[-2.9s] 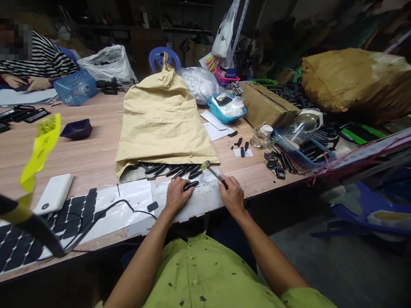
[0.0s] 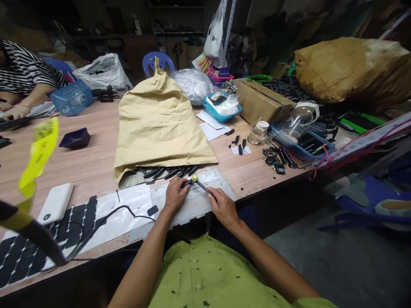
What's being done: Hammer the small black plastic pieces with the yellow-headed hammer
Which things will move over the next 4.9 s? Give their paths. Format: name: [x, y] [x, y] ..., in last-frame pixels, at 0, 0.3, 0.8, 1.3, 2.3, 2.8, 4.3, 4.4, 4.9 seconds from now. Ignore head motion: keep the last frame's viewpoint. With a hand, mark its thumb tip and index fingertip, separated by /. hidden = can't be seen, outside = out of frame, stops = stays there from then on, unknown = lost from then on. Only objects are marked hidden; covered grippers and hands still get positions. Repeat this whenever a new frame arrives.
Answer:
yellow-headed hammer: [205, 189] [199, 190] [216, 167] [215, 167] [213, 167] [212, 173] [214, 164] stops
small black plastic piece: [187, 183] [189, 183] [190, 183] [207, 230] hidden hidden hidden hidden hidden
small black plastic piece: hidden hidden hidden hidden [177, 183] [189, 184] [195, 193] [206, 217] hidden
left hand: [187, 185]/[189, 182] [186, 185]/[188, 184] [187, 185]/[189, 183] [200, 228]/[204, 225] [178, 184]/[179, 183] [188, 185]/[189, 183] [197, 196]/[197, 194] [204, 217]/[205, 213] [193, 240]/[194, 230]
right hand: [210, 194]/[204, 188] [205, 196]/[199, 189] [220, 172]/[216, 166] [218, 171]/[215, 165] [215, 171]/[213, 165] [215, 178]/[209, 169] [218, 170]/[216, 163] stops

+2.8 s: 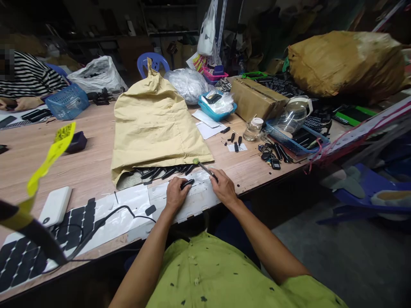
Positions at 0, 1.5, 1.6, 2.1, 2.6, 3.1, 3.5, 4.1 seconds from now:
yellow-headed hammer: [209, 172] [211, 162] [212, 162] [211, 162] [211, 163] [211, 163] [205, 182] [200, 187]
small black plastic piece: [187, 183] [193, 192] [204, 215] hidden hidden hidden hidden hidden
small black plastic piece: hidden hidden hidden hidden [168, 173] [183, 184] stops
left hand: [186, 185]/[187, 182] [195, 195]/[195, 193] [202, 216]/[203, 211] [193, 238]/[194, 229] [169, 175]/[168, 172] [183, 185]/[184, 183] stops
right hand: [212, 176]/[206, 168] [215, 168]/[213, 162] [215, 168]/[213, 162] [214, 169]/[213, 162] [213, 170]/[212, 162] [214, 168]/[212, 161] [210, 186]/[203, 176] [205, 194]/[197, 185]

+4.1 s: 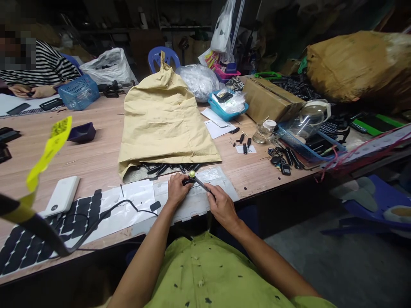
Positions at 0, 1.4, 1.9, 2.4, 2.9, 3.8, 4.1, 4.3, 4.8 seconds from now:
yellow-headed hammer: [204, 187] [215, 160] [213, 159] [214, 160] [209, 183] [217, 164] [215, 163] stops
small black plastic piece: hidden hidden [193, 166] [187, 182] [188, 182] [190, 183] [190, 183] [202, 212] hidden
left hand: [189, 183]/[190, 180] [195, 234]/[197, 224] [193, 168]/[192, 167] [186, 184]/[186, 182] [187, 183]/[189, 180] [189, 184]/[191, 181] [189, 184]/[191, 183] [199, 213]/[201, 210] [197, 235]/[198, 227]
right hand: [209, 193]/[201, 184] [218, 167]/[216, 159] [216, 167]/[215, 159] [217, 166]/[215, 159] [212, 190]/[205, 180] [221, 171]/[215, 162] [218, 168]/[214, 162] stops

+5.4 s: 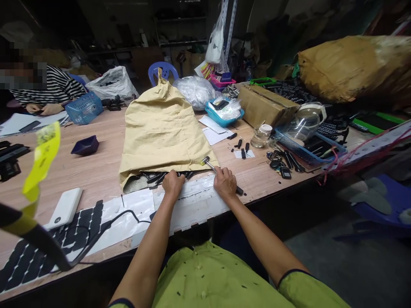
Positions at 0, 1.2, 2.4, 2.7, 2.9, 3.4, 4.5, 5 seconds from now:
yellow-headed hammer: [214, 169] [215, 191] [220, 171] stops
small black plastic piece: hidden [192, 188] [197, 191] [214, 217] [213, 246] hidden hidden hidden
left hand: [180, 177]/[178, 178] [191, 190]/[192, 188] [196, 192]/[196, 190] [211, 220]/[212, 216] [214, 251]/[214, 247] [210, 250]/[209, 240] [189, 194]/[188, 191] [191, 193]/[192, 189]
right hand: [217, 175]/[215, 168] [218, 196]/[211, 187] [224, 177]/[219, 171] [223, 177]/[219, 171] [222, 177]/[219, 170] [221, 177]/[218, 170] [218, 176]/[216, 169] [221, 179]/[217, 171]

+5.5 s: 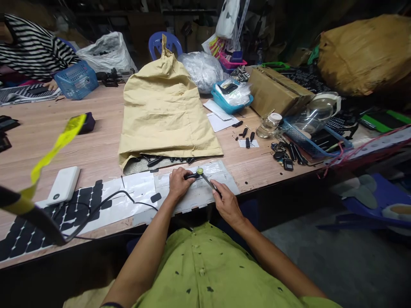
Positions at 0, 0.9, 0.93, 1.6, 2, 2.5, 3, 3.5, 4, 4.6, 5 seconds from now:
yellow-headed hammer: [211, 184] [217, 161] [217, 161] [217, 161] [215, 160] [214, 160] [214, 161] [211, 179] [205, 182] [217, 153] [217, 153]
small black plastic piece: hidden hidden hidden hidden [159, 159] [155, 165] [190, 176] [193, 175] [191, 176] [194, 175] [205, 208]
left hand: [192, 178]/[193, 175] [192, 178]/[193, 175] [192, 178]/[193, 175] [198, 216]/[202, 211] [160, 163]/[159, 158] [156, 166]/[154, 166] [191, 178]/[191, 174] [192, 177]/[193, 174] [193, 177]/[192, 175] [193, 176]/[194, 174] [199, 207]/[199, 201]
right hand: [215, 190]/[207, 180] [222, 167]/[218, 159] [221, 167]/[217, 159] [219, 167]/[217, 159] [218, 167]/[216, 159] [217, 167]/[215, 159] [217, 167]/[215, 159] [215, 185]/[207, 177] [210, 189]/[202, 180] [221, 158]/[218, 152] [220, 158]/[217, 152]

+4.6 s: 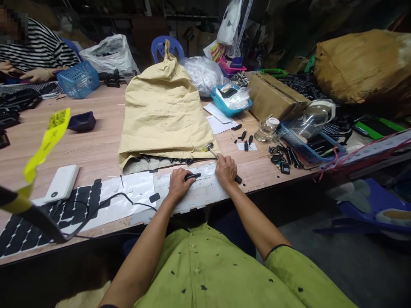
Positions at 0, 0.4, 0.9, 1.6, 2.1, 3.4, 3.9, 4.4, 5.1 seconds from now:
yellow-headed hammer: [216, 155] [216, 155] [215, 154] [214, 154] [213, 155] [206, 180] [211, 166] [213, 158] [213, 158]
small black plastic piece: [193, 176] [203, 208] [194, 211] hidden hidden hidden hidden hidden hidden
small black plastic piece: hidden hidden hidden hidden [191, 162] [189, 174] [190, 174] [187, 174] hidden
left hand: [192, 177]/[192, 175] [197, 207]/[197, 202] [196, 216]/[198, 209] [189, 160]/[189, 160] [192, 165]/[191, 163] [190, 176]/[191, 173] [191, 176]/[191, 174] [189, 174]/[190, 174] [200, 221]/[200, 219]
right hand: [220, 160]/[217, 153] [218, 160]/[216, 153] [217, 160]/[216, 153] [216, 161]/[215, 155] [216, 160]/[215, 154] [211, 186]/[203, 178] [215, 172]/[209, 164] [217, 164]/[213, 157] [216, 165]/[214, 157]

